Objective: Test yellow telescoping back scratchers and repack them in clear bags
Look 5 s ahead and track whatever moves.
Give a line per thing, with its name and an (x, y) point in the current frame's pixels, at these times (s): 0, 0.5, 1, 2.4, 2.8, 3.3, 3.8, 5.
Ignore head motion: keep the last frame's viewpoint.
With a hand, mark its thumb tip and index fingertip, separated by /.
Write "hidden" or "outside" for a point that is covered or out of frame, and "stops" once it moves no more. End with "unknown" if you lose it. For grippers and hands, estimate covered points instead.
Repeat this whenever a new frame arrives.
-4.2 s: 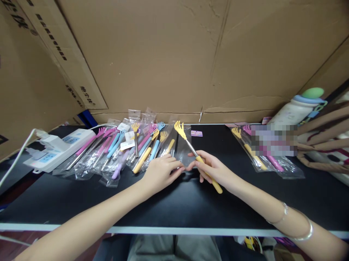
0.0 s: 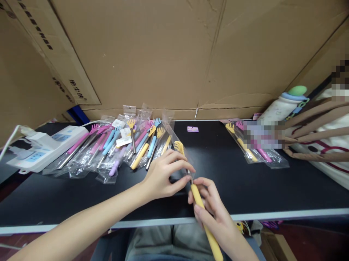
yellow telescoping back scratcher: (196, 191) (194, 196) (193, 200) (189, 165) (187, 162) (186, 156) (184, 157) (191, 163)
clear plastic bag: (177, 145) (189, 143) (190, 149) (186, 152) (186, 152) (185, 154) (184, 156) (191, 165)
left hand: (189, 175)/(192, 172) (185, 175)/(199, 172) (186, 175)/(197, 173) (189, 176)/(199, 173) (186, 173)/(196, 172) (191, 185)/(201, 185) (193, 188)/(203, 189) (193, 183)/(199, 184)
right hand: (195, 200)/(195, 184) outside/(188, 193) (196, 244)/(187, 198) (196, 196)/(191, 185) (193, 190)/(199, 172) (202, 180)/(196, 166) (196, 181)/(189, 170) (201, 193)/(198, 175)

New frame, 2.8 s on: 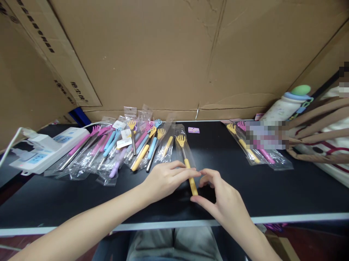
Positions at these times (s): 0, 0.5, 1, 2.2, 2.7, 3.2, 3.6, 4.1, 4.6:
yellow telescoping back scratcher: (188, 164) (187, 158) (185, 159) (191, 165) (195, 162) (213, 154) (209, 157) (190, 153) (183, 146)
clear plastic bag: (186, 154) (186, 155) (185, 157) (192, 167) (196, 167) (216, 157) (211, 159) (193, 156) (187, 149)
left hand: (186, 175)/(196, 174) (192, 187)/(202, 187) (193, 191)/(204, 191) (194, 186)/(200, 186) (195, 187)/(206, 185) (171, 132)/(174, 129) (168, 130)/(171, 127) (181, 138)/(176, 131) (177, 132)/(174, 129)
right hand: (194, 193)/(200, 174) (203, 182)/(197, 168) (197, 183)/(190, 172) (202, 196)/(198, 177) (212, 191)/(209, 184) (246, 183)/(241, 174) (242, 187)/(238, 179) (214, 183)/(215, 177) (226, 174)/(209, 169)

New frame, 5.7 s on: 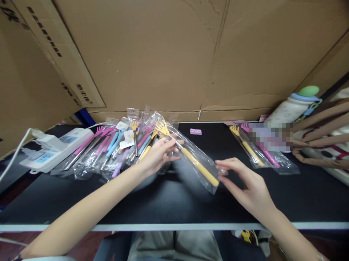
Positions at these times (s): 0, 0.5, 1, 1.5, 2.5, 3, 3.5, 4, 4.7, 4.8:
yellow telescoping back scratcher: (187, 154) (205, 166) (214, 141) (206, 138) (202, 146) (198, 149) (198, 152) (198, 153) (190, 160) (190, 160)
clear plastic bag: (189, 154) (207, 166) (214, 142) (208, 141) (202, 149) (199, 152) (198, 154) (197, 156) (190, 162) (190, 162)
left hand: (176, 140)/(178, 135) (193, 144)/(196, 146) (197, 110)/(198, 120) (209, 104)/(208, 105) (199, 113)/(198, 115) (195, 116)/(193, 118) (195, 118)/(194, 121) (194, 121)/(194, 121) (198, 121)/(196, 123) (198, 122)/(197, 123)
right hand: (223, 177)/(218, 165) (232, 175)/(233, 175) (225, 109)/(235, 111) (218, 105)/(218, 104) (210, 111)/(209, 109) (202, 113)/(202, 115) (202, 117)/(202, 120) (204, 118)/(205, 118) (202, 123)/(199, 123) (202, 123)/(199, 124)

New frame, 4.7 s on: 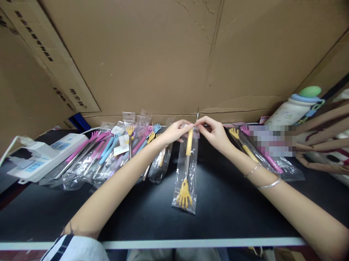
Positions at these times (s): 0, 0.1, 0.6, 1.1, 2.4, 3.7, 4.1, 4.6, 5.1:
yellow telescoping back scratcher: (187, 166) (187, 166) (187, 167) (186, 167) (189, 165) (188, 166) (187, 165) (192, 145) (196, 162)
clear plastic bag: (187, 168) (187, 168) (187, 169) (186, 169) (189, 168) (187, 168) (186, 168) (192, 146) (196, 161)
left hand: (195, 125)/(193, 126) (195, 125)/(193, 127) (194, 126)/(194, 127) (193, 128)/(192, 125) (192, 128)/(191, 131) (193, 129)/(191, 131) (191, 129)/(191, 131) (204, 110)/(199, 112) (198, 181)/(192, 184)
right hand: (199, 126)/(195, 127) (199, 127)/(196, 127) (195, 130)/(196, 128) (197, 126)/(196, 128) (194, 129)/(196, 134) (194, 131)/(196, 135) (193, 130)/(193, 135) (208, 114)/(209, 116) (217, 180)/(209, 182)

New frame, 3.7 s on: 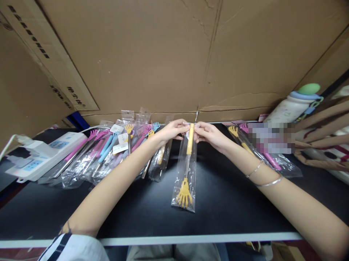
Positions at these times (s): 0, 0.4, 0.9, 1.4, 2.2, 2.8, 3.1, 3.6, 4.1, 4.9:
yellow telescoping back scratcher: (188, 163) (186, 162) (191, 142) (195, 160) (188, 172) (189, 173) (190, 171) (188, 189) (177, 182) (178, 187)
clear plastic bag: (187, 166) (185, 165) (191, 144) (194, 158) (187, 168) (189, 170) (188, 166) (187, 184) (179, 182) (179, 192)
left hand: (192, 127)/(190, 129) (190, 126)/(190, 129) (202, 107)/(198, 109) (196, 178)/(191, 181) (180, 206)/(189, 204) (191, 215)/(191, 194) (194, 199)/(201, 194) (194, 244)/(192, 229) (158, 207)/(167, 203) (169, 200)/(172, 195)
right hand: (194, 128)/(195, 132) (192, 128)/(192, 133) (207, 111)/(208, 113) (216, 177)/(207, 178) (212, 207)/(202, 204) (210, 204)/(208, 206) (216, 201)/(213, 205) (224, 200)/(223, 204) (219, 208)/(207, 203) (185, 198)/(179, 189)

